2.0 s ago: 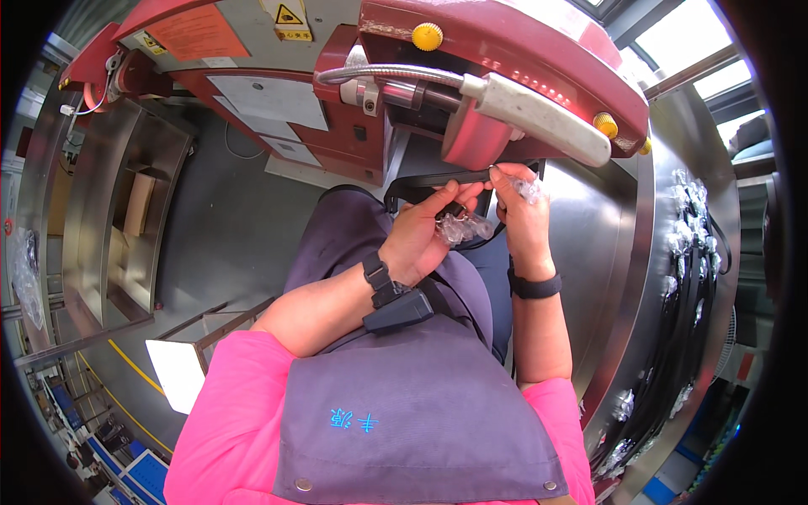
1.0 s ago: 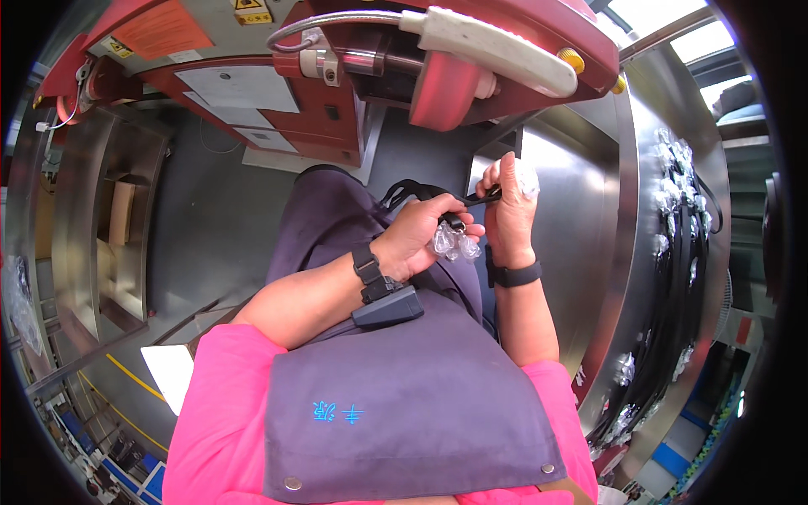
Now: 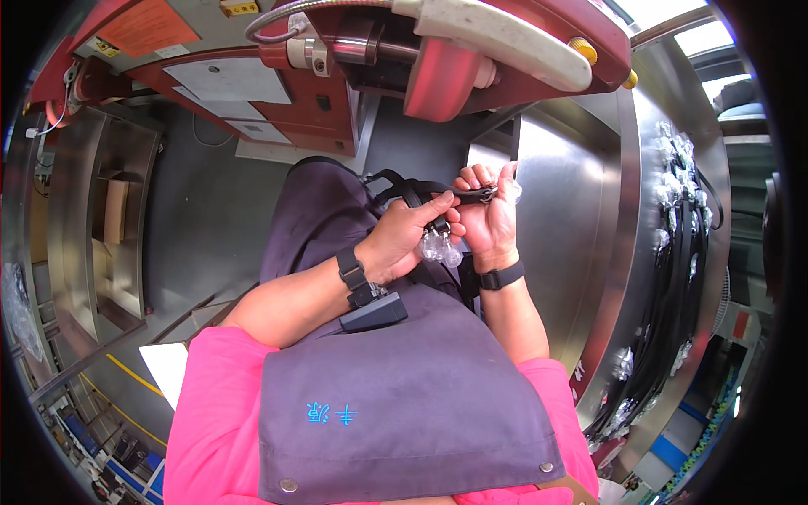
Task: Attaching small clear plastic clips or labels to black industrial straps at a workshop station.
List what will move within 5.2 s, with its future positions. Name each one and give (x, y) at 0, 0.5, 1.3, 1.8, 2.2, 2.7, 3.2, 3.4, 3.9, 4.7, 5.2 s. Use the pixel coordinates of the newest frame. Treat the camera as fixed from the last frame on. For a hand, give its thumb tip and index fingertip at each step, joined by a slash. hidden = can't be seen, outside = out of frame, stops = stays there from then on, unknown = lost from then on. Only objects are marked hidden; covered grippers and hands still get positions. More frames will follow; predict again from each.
bunch of black straps with plastic-wrapped clasps: (460, 198) (435, 208) (415, 196) (416, 196) (426, 209) (388, 218) (440, 213) (445, 190) (425, 155) (418, 141) (415, 142)
left hand: (447, 191)/(454, 204) (420, 185)/(424, 191) (406, 176)/(408, 195) (405, 181)/(405, 199) (412, 188)/(415, 203) (395, 227)/(405, 217) (441, 212)/(449, 204) (438, 188)/(447, 183) (417, 157)/(429, 154) (416, 146)/(426, 145) (418, 143)/(428, 143)
right hand: (512, 163)/(492, 183) (477, 160)/(455, 184) (440, 195)/(440, 187) (445, 185)/(443, 175) (449, 194)/(451, 172) (445, 239)/(437, 227) (480, 229)/(481, 218) (483, 201)/(481, 194) (470, 141)/(464, 145) (464, 123)/(458, 123) (466, 120)/(460, 121)

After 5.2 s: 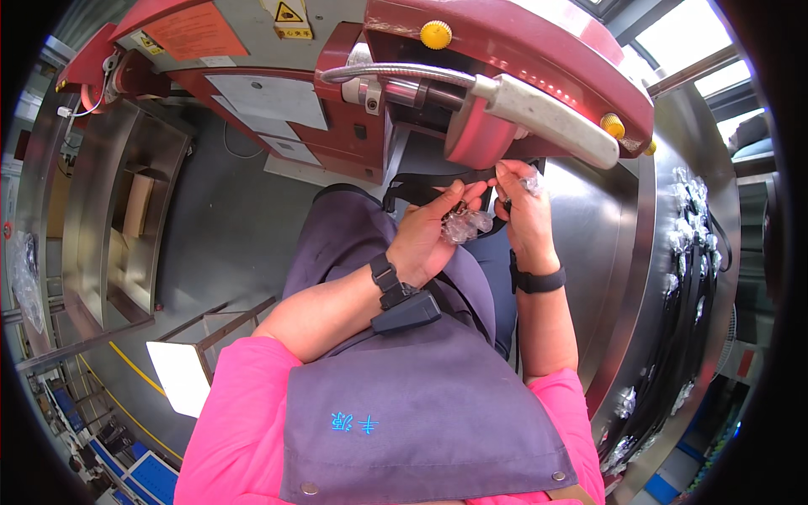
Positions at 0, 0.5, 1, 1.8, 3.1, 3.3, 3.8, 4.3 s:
bunch of black straps with plastic-wrapped clasps: (454, 182) (466, 211) (469, 223) (458, 184) (470, 224) (483, 238) (451, 231) (461, 198)
left hand: (457, 184)/(466, 184) (463, 202)/(476, 207) (464, 220)/(470, 210) (456, 186)/(475, 188) (477, 231)/(488, 236) (452, 225)/(467, 236) (445, 216)/(462, 214) (454, 201)/(464, 198)
right hand: (502, 165)/(496, 165) (503, 218)/(506, 209) (501, 235)/(511, 227) (500, 179)/(500, 179) (540, 201)/(542, 217) (585, 210)/(583, 220) (467, 244)/(468, 236) (497, 204)/(496, 202)

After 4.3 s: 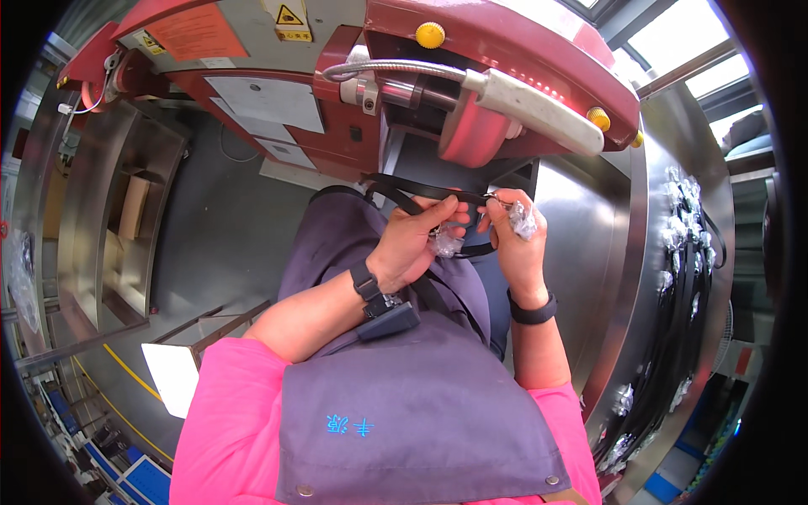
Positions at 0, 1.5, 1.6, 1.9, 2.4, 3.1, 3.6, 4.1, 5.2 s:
bunch of black straps with plastic-wrapped clasps: (454, 197) (453, 178) (454, 178) (463, 193) (460, 216) (451, 185) (449, 180) (448, 179) (468, 220)
left hand: (447, 199)/(457, 197) (463, 179)/(475, 179) (465, 179)/(477, 179) (462, 189)/(477, 199) (455, 210)/(463, 205) (451, 187)/(461, 189) (450, 182)/(461, 183) (452, 180)/(463, 182) (457, 217)/(468, 211)
right hand: (489, 203)/(489, 200) (501, 167)/(498, 166) (503, 167)/(500, 166) (502, 192)/(501, 186) (487, 231)/(494, 217) (491, 181)/(490, 180) (490, 170)/(487, 170) (491, 168)/(489, 165) (504, 229)/(514, 222)

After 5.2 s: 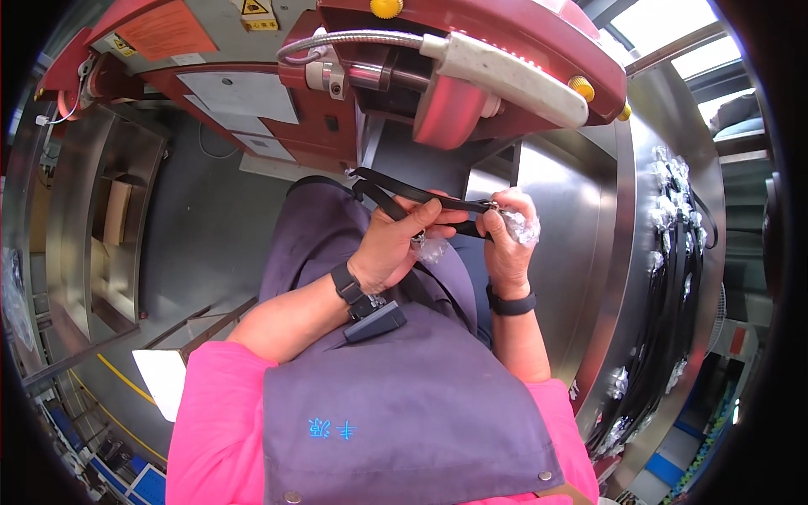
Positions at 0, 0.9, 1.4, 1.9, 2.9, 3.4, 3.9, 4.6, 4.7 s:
bunch of black straps with plastic-wrapped clasps: (447, 205) (427, 217) (428, 193) (431, 168) (425, 162) (433, 169) (437, 213) (432, 183) (430, 176)
left hand: (435, 202)/(446, 195) (412, 187)/(439, 183) (415, 190)/(426, 181) (428, 171)/(446, 174) (427, 164)/(440, 167) (442, 166)/(458, 176) (432, 194)/(442, 201) (425, 185)/(435, 183) (426, 179)/(438, 183)
right hand: (485, 212)/(496, 204) (443, 221)/(440, 205) (461, 201)/(464, 196) (472, 161)/(469, 160) (470, 150)/(468, 147) (486, 161)/(483, 157) (448, 227)/(449, 206) (466, 189)/(472, 185) (469, 179)/(470, 175)

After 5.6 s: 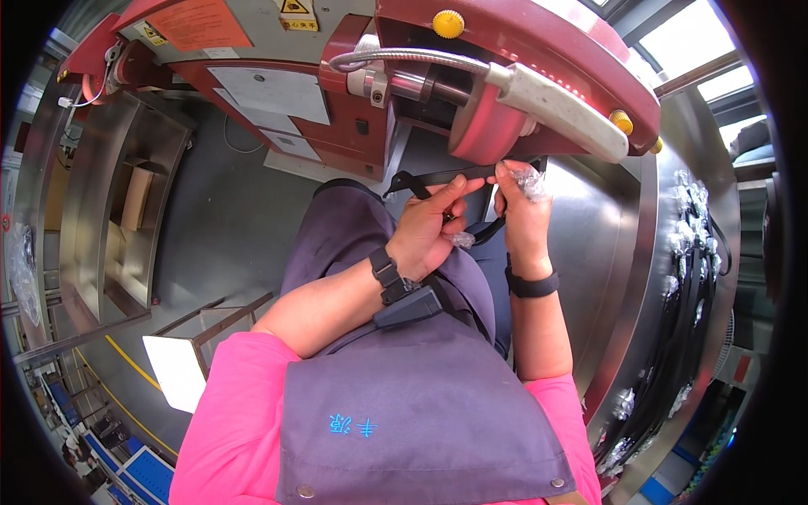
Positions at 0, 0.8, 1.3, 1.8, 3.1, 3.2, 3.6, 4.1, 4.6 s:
bunch of black straps with plastic-wrapped clasps: (457, 177) (469, 178) (474, 219) (474, 218) (458, 173) (457, 173) (459, 173) (474, 216) (475, 223)
left hand: (460, 179)/(467, 186) (474, 186)/(486, 190) (462, 213)/(472, 208) (463, 208)/(476, 222) (452, 173)/(467, 180) (454, 173)/(464, 180) (465, 176)/(475, 189) (460, 204)/(471, 208) (457, 214)/(468, 205)
right hand: (500, 165)/(499, 165) (518, 176)/(513, 171) (506, 221)/(512, 214) (507, 223)/(511, 215) (497, 166)/(496, 164) (499, 166)/(499, 164) (513, 173)/(513, 169) (490, 236)/(500, 218) (502, 234)/(518, 225)

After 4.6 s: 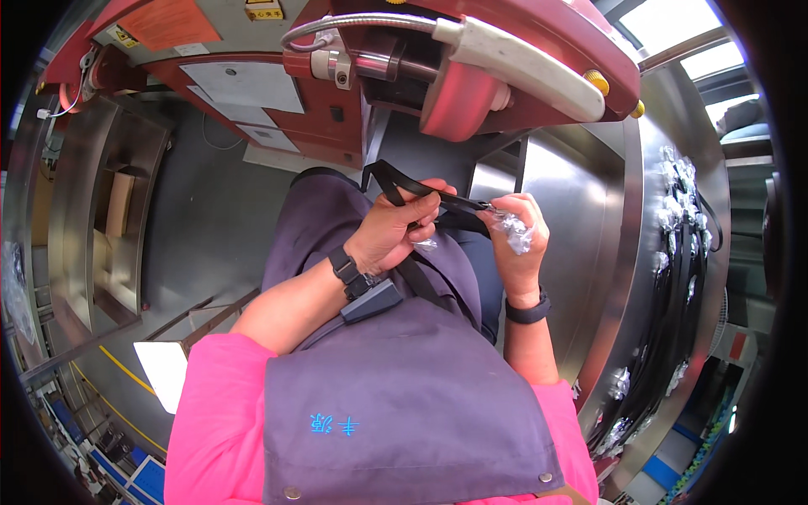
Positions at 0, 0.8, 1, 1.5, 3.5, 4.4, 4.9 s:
bunch of black straps with plastic-wrapped clasps: (452, 203) (458, 212) (458, 214) (449, 245) (438, 157) (438, 156) (455, 180)
left hand: (433, 195)/(444, 186) (440, 199)/(453, 198) (441, 200)/(456, 210) (412, 170)/(431, 178) (437, 160)/(453, 157) (444, 157)/(457, 153) (449, 171)/(461, 177)
right hand: (482, 213)/(497, 204) (501, 205)/(515, 204) (508, 195)/(512, 200) (492, 197)/(484, 188) (477, 146)/(476, 145) (482, 141)/(479, 142) (483, 175)/(485, 168)

